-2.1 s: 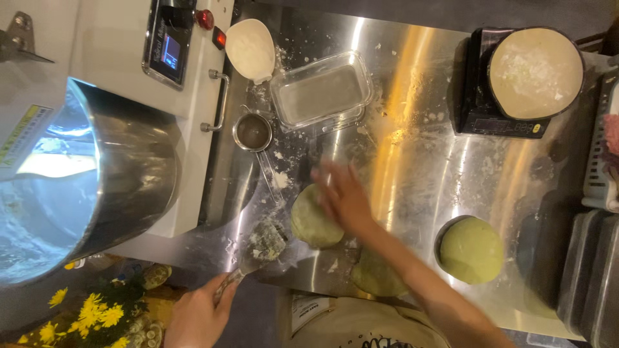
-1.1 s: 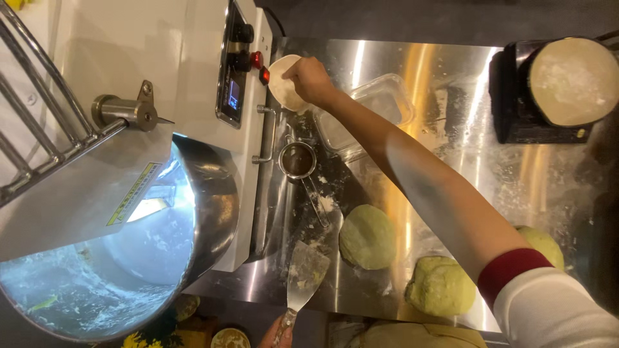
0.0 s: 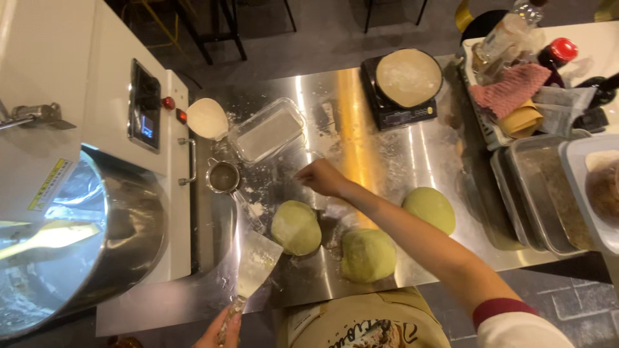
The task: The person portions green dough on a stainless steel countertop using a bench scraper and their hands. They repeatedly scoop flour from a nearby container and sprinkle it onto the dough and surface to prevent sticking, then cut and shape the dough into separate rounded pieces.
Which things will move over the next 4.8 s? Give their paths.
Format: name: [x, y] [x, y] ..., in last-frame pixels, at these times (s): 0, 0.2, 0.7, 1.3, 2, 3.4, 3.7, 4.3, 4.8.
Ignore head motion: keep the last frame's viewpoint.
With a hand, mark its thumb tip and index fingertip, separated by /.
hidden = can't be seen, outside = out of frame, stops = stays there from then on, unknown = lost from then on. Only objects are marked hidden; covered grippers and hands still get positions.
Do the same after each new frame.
metal dough scraper: [251, 275] [246, 266] [234, 272] [241, 283] [253, 284] [303, 233] [322, 227] [263, 269] [274, 280]
left hand: [237, 316]/[232, 307] [234, 303]/[229, 293] [249, 278]/[245, 270] [229, 313]/[223, 305] [238, 317]/[235, 310] [284, 273]/[279, 257] [296, 263]/[294, 248] [243, 314]/[237, 301] [261, 306]/[257, 300]
right hand: [302, 181]/[296, 177] [296, 184]/[286, 181] [252, 266]/[257, 265] [255, 290]/[242, 258] [276, 299]/[260, 271] [330, 238]/[336, 220] [353, 229]/[363, 215] [343, 217]/[341, 205] [288, 258]/[290, 222]

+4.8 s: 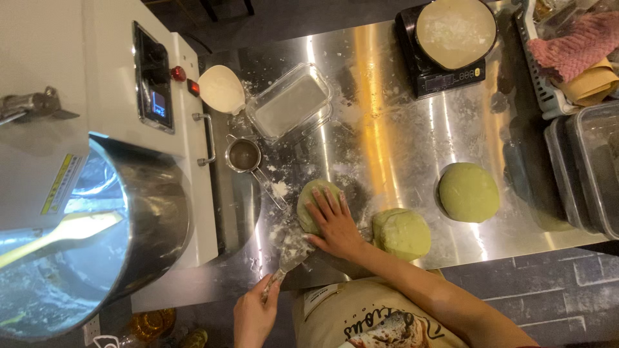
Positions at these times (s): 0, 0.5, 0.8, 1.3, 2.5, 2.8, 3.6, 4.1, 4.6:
metal dough scraper: [289, 257] [305, 227] [283, 246] [340, 265] [323, 215] [319, 229] [309, 228] [309, 206] [271, 151]
green dough ball: [318, 205] [322, 188] [332, 185] [326, 188] [318, 169] [327, 184] [319, 184] [319, 153] [320, 154]
left hand: [276, 283]/[272, 275] [296, 251]/[292, 242] [257, 290]/[254, 277] [338, 308]/[330, 297] [325, 242]/[316, 232] [317, 258]/[310, 250] [300, 253]/[295, 246] [298, 239]/[293, 233] [242, 172]/[236, 164]
right hand: [305, 237]/[309, 201] [315, 210]/[320, 177] [328, 216]/[331, 181] [325, 181]/[314, 170] [323, 189]/[321, 150] [326, 218]/[322, 184] [325, 200]/[320, 168] [318, 175]/[320, 137] [327, 161]/[330, 133]

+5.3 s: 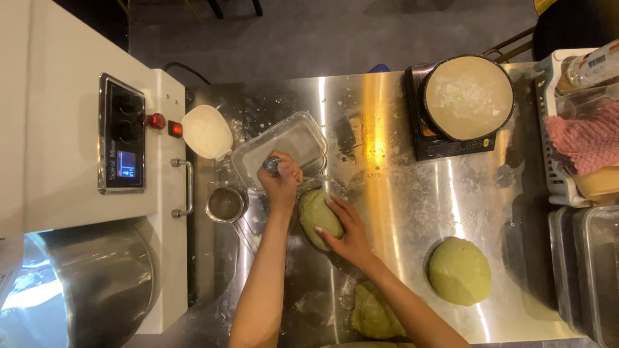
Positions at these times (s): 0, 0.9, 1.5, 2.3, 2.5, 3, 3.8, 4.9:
metal dough scraper: [302, 181] [319, 206] [288, 213] [287, 224] [277, 262] [299, 278] [319, 269] [258, 290]
green dough ball: [320, 218] [334, 241] [333, 237] [340, 241] [341, 242] [342, 241] [347, 240] [312, 259]
left hand: [285, 164]/[291, 167] [297, 158]/[305, 178] [231, 188]/[255, 198] [224, 242]/[251, 226] [228, 282]/[243, 269] [274, 321]/[271, 299] [299, 300]/[301, 277] [233, 314]/[232, 296]
right hand: [319, 230]/[329, 200] [342, 244]/[366, 223] [365, 230]/[365, 213] [357, 230]/[361, 210] [362, 227]/[358, 210] [358, 232]/[354, 212] [348, 243]/[350, 211] [340, 248]/[347, 221]

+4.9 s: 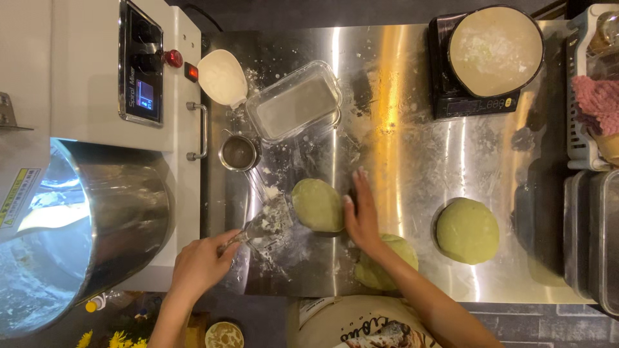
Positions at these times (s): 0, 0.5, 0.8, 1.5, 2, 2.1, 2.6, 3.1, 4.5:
metal dough scraper: [263, 227] [284, 206] [296, 201] [336, 260] [336, 223] [328, 231] [335, 221] [305, 231] [315, 232]
green dough ball: [318, 205] [324, 196] [340, 195] [337, 204] [336, 181] [338, 185] [337, 181] [329, 207] [326, 194]
left hand: [238, 244]/[238, 230] [263, 219]/[266, 211] [269, 214]/[272, 202] [336, 303]/[326, 286] [341, 256]/[329, 242] [329, 267]/[319, 254] [334, 254]/[325, 240] [292, 265]/[286, 251] [310, 259]/[304, 244]
right hand: [347, 197]/[356, 171] [317, 214]/[343, 181] [331, 204]/[357, 175] [339, 229]/[328, 192] [337, 202]/[341, 164] [343, 190]/[347, 153] [330, 177]/[315, 157] [330, 213]/[337, 180] [318, 204]/[320, 169]

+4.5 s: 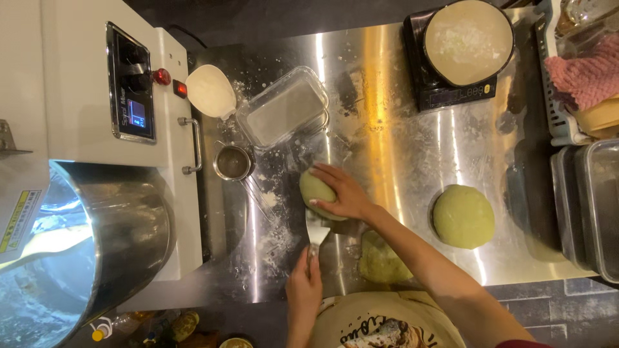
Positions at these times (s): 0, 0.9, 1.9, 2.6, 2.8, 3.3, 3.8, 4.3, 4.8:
metal dough scraper: [316, 232] [276, 161] [316, 147] [332, 142] [336, 138] [287, 198] [334, 286] [367, 299] [370, 309]
green dough ball: [322, 193] [327, 180] [337, 188] [340, 202] [343, 200] [337, 204] stops
lumpy green dough piece: [385, 258] [385, 258] [385, 258] [385, 258] [385, 258] [385, 258] [385, 258] [379, 250] [381, 246]
left hand: [314, 260]/[307, 246] [255, 164]/[247, 162] [298, 133]/[298, 126] [314, 129]/[310, 120] [308, 137]/[306, 121] [246, 244]/[241, 225] [310, 316]/[306, 299] [361, 333]/[352, 321] [366, 347]/[354, 337]
right hand: [315, 204]/[313, 170] [353, 181]/[361, 162] [326, 204]/[367, 183] [326, 206]/[367, 185] [314, 218]/[331, 187] [412, 192]/[420, 174] [413, 261]/[425, 231] [376, 284]/[372, 246] [383, 277]/[382, 229]

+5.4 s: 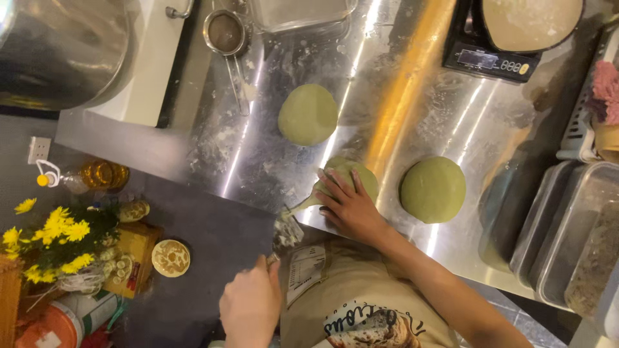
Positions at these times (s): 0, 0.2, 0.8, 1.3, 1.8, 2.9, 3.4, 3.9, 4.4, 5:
metal dough scraper: [284, 237] [274, 234] [326, 241] [343, 242] [352, 225] [316, 189] [345, 163] [355, 123] [353, 127] [343, 143]
lumpy green dough piece: [348, 185] [347, 184] [344, 176] [345, 175] [349, 170] [357, 157] [384, 138] [391, 99] [389, 102] [389, 105]
left hand: [277, 264]/[264, 267] [261, 269]/[253, 262] [317, 285]/[308, 275] [339, 283]/[332, 276] [355, 253]/[347, 244] [294, 211]/[290, 208] [334, 177]/[328, 167] [345, 134]/[331, 130] [343, 138]/[326, 146] [329, 144]/[301, 152]
right hand: [323, 214]/[316, 191] [335, 211]/[329, 190] [365, 204]/[364, 177] [378, 183]/[371, 164] [343, 202]/[342, 168] [359, 182]/[382, 142] [370, 159]/[403, 124] [376, 118]/[401, 83] [372, 118]/[372, 97] [370, 123]/[369, 101]

